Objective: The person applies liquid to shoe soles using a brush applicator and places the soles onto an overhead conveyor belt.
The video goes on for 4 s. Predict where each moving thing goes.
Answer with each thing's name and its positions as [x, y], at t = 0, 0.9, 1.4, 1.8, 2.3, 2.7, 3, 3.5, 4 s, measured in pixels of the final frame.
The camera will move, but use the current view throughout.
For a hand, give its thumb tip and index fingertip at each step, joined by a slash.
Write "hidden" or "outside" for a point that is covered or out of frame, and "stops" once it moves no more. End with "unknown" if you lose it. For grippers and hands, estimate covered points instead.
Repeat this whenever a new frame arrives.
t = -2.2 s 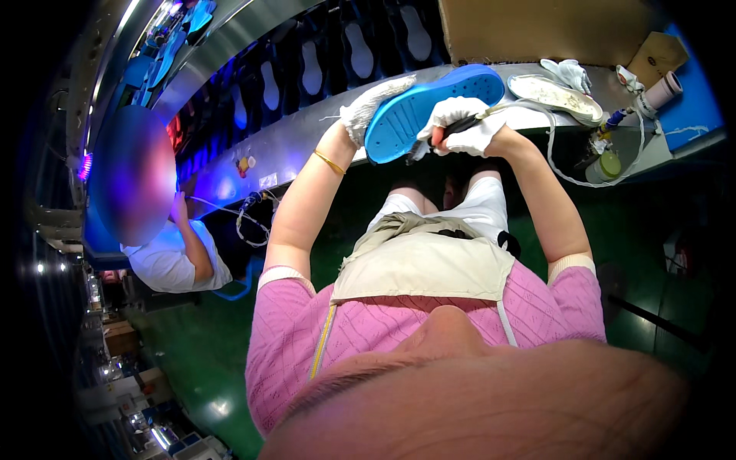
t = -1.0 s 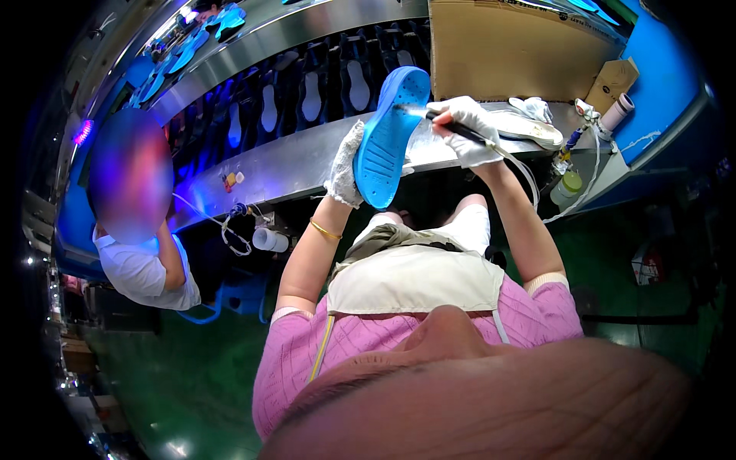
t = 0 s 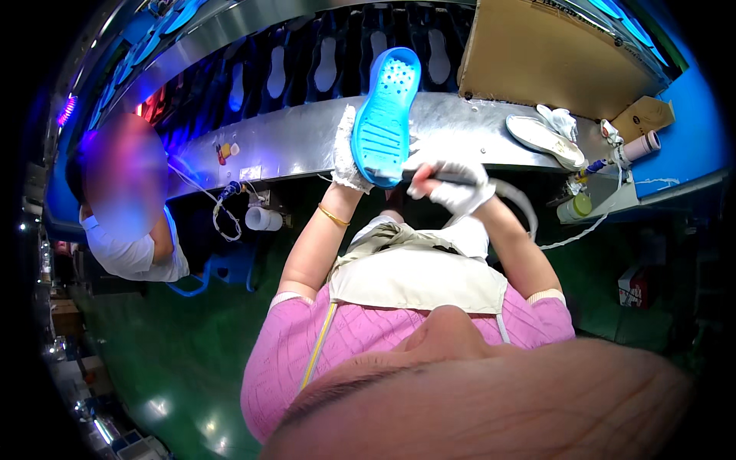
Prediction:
black brush applicator with hose: [443, 176] [452, 159] [480, 118] [512, 123] [469, 120] [473, 130] [470, 140] [440, 118] [417, 154]
blue shoe sole: [385, 117] [401, 137] [408, 127] outside outside outside outside hidden hidden
blue shoe sole: hidden hidden hidden outside outside outside [343, 140] [396, 161] [387, 158]
left hand: [349, 110]/[395, 107] [382, 116]/[400, 117] [370, 107]/[416, 113] outside outside outside [283, 43]/[312, 59] [347, 116]/[390, 111] [341, 115]/[383, 114]
right hand: [420, 180]/[419, 173] [429, 165]/[433, 162] [471, 114]/[475, 112] [508, 115]/[515, 117] [456, 125]/[463, 114] [463, 131]/[469, 123] [453, 135]/[461, 127] [415, 118]/[423, 109] [397, 151]/[399, 135]

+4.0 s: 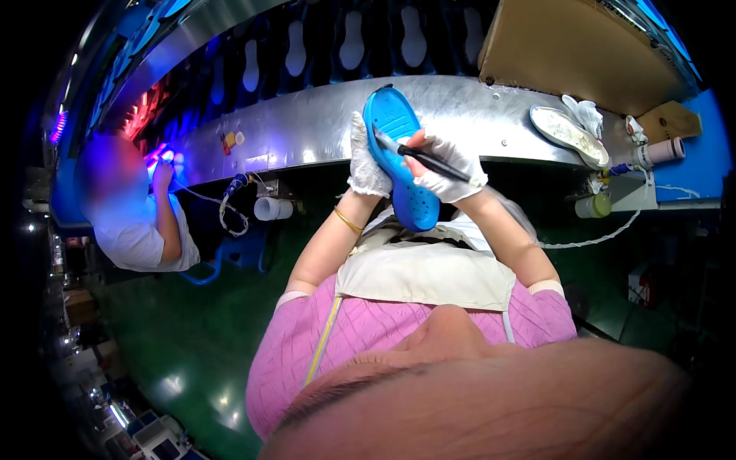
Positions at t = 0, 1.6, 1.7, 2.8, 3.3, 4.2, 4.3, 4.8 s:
black brush applicator with hose: [431, 163] [449, 147] [448, 146] [476, 120] [486, 134] [452, 166] [442, 179] [464, 158]
blue shoe sole: [400, 159] [349, 85] [350, 86] [423, 99] [377, 110] [403, 133] [399, 127] [396, 120]
left hand: [348, 115]/[396, 108] [291, 104]/[384, 60] [293, 102]/[387, 60] [428, 61]/[426, 76] [349, 76]/[387, 82] [363, 108]/[405, 100] [358, 105]/[402, 95] [349, 106]/[405, 92]
right hand: [410, 158]/[413, 142] [426, 151]/[426, 148] [429, 150]/[430, 146] [463, 132]/[464, 126] [464, 137]/[471, 123] [428, 174]/[427, 155] [428, 178]/[426, 164] [440, 165]/[442, 154]

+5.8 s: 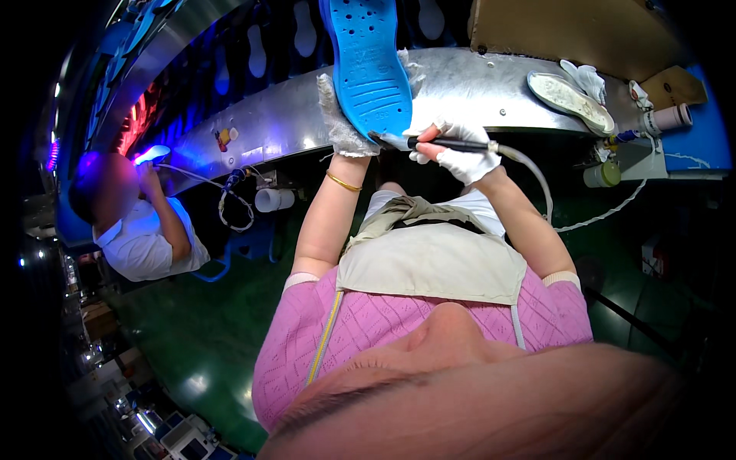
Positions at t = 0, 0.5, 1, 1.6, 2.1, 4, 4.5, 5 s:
black brush applicator with hose: [444, 144] [450, 142] [446, 129] [453, 130] [419, 150] [505, 92] [476, 101] [482, 106]
blue shoe sole: [369, 63] [387, 60] [431, 91] [401, 64] [390, 77] outside outside outside
blue shoe sole: hidden hidden hidden hidden hidden outside outside [251, 37]
left hand: [314, 81]/[372, 50] [329, 58]/[380, 52] [398, 58]/[419, 71] [361, 65]/[408, 60] [343, 81]/[394, 67] outside outside [111, 56]/[143, 34]
right hand: [421, 148]/[421, 140] [427, 153]/[430, 142] [431, 145]/[428, 137] [424, 137]/[428, 126] [402, 146]/[403, 137] [486, 92]/[488, 87] [457, 106]/[461, 93] [459, 106]/[466, 93]

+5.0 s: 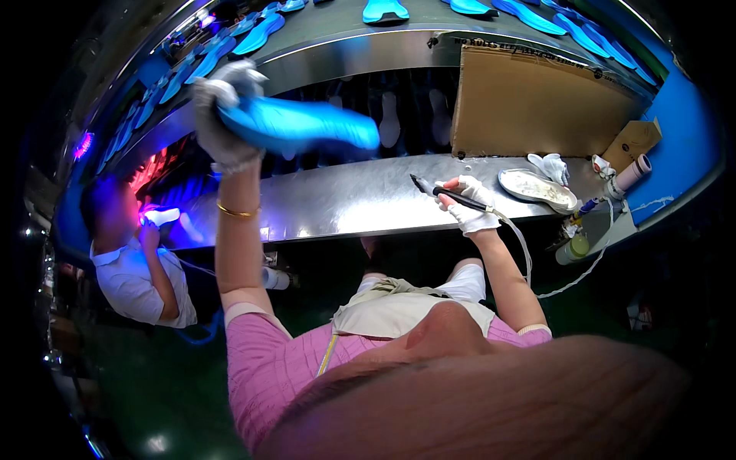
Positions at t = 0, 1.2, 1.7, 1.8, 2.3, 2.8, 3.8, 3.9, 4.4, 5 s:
black brush applicator with hose: [458, 198] [407, 235] [427, 250] [426, 244] [421, 234] [423, 227] [431, 202] [435, 212] [447, 210] [423, 224]
blue shoe sole: [299, 125] [380, 231] [389, 234] [383, 223] [345, 181] [375, 168] [388, 181] [384, 179] [380, 211] [393, 221]
left hand: [198, 89]/[231, 87] [332, 197]/[378, 190] [355, 217]/[399, 218] [347, 209]/[395, 208] [304, 191]/[369, 158] [336, 187]/[390, 158] [387, 153]/[395, 165] [379, 151]/[394, 168] [356, 190]/[391, 189] [358, 193]/[397, 188]
right hand: [440, 199]/[445, 189] [388, 241]/[389, 226] [415, 251]/[418, 245] [413, 246]/[414, 242] [405, 236]/[406, 230] [411, 236]/[411, 231] [423, 212]/[421, 207] [423, 222]/[423, 217] [432, 211]/[438, 203] [410, 226]/[416, 217]

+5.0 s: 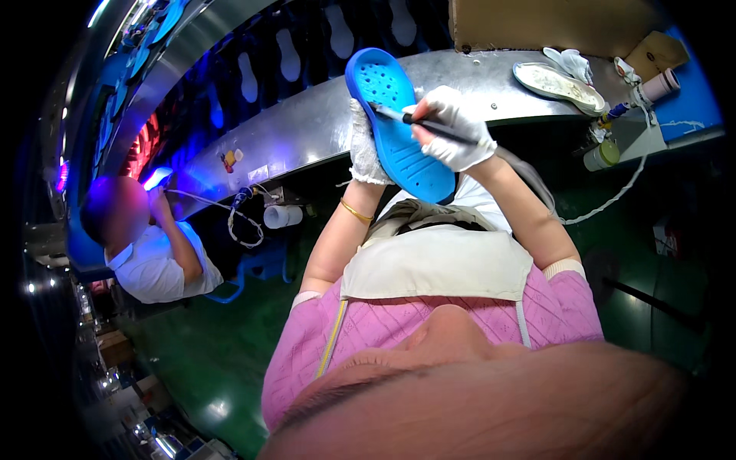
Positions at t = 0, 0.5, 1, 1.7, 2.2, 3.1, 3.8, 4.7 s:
black brush applicator with hose: [430, 124] [433, 140] [429, 143] [433, 132] [438, 143] [429, 134] [466, 103] [447, 153]
blue shoe sole: [396, 125] [371, 105] [372, 78] [362, 61] [358, 64] [407, 72] [420, 99] [401, 96]
left hand: [347, 101]/[395, 89] [323, 86]/[370, 68] [327, 103]/[378, 79] [317, 83]/[363, 57] [313, 79]/[368, 53] [373, 54]/[403, 65] [400, 65]/[411, 73] [356, 95]/[409, 85]
right hand: [416, 128]/[420, 116] [413, 148]/[410, 137] [410, 144]/[408, 141] [413, 136]/[410, 129] [420, 144]/[418, 141] [420, 148]/[413, 140] [455, 126]/[454, 115] [418, 166]/[420, 149]

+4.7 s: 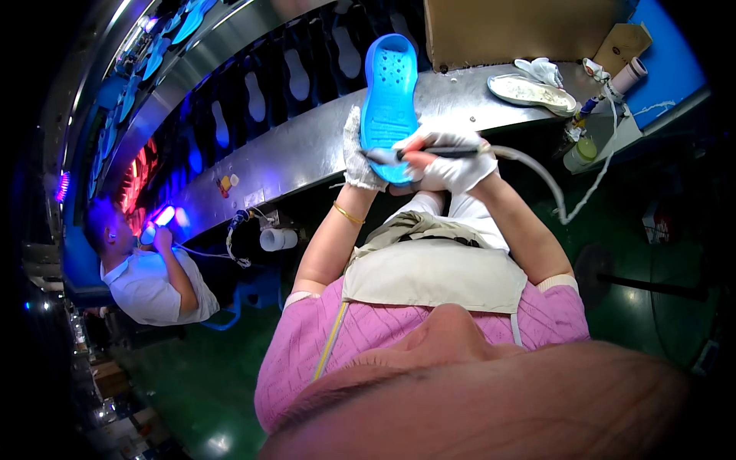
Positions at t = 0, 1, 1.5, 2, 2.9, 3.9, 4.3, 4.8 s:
black brush applicator with hose: [432, 152] [451, 98] [442, 115] [469, 98] [473, 111] [415, 142] [423, 173] [423, 154]
blue shoe sole: [390, 108] [379, 100] [349, 65] outside outside hidden hidden hidden
blue shoe sole: hidden hidden [193, 13] [193, 13] [288, 56] [382, 158] [379, 163] [363, 132]
left hand: [349, 110]/[395, 100] [349, 106]/[390, 104] [314, 69]/[366, 65] outside [176, 61]/[214, 51] [327, 114]/[375, 108] [326, 117]/[388, 111] [316, 132]/[380, 113]
right hand: [408, 165]/[409, 150] [440, 105]/[438, 96] [437, 120]/[428, 115] [449, 99]/[452, 90] [453, 109]/[461, 99] [391, 154]/[394, 140] [405, 182]/[408, 173] [401, 159]/[405, 151]

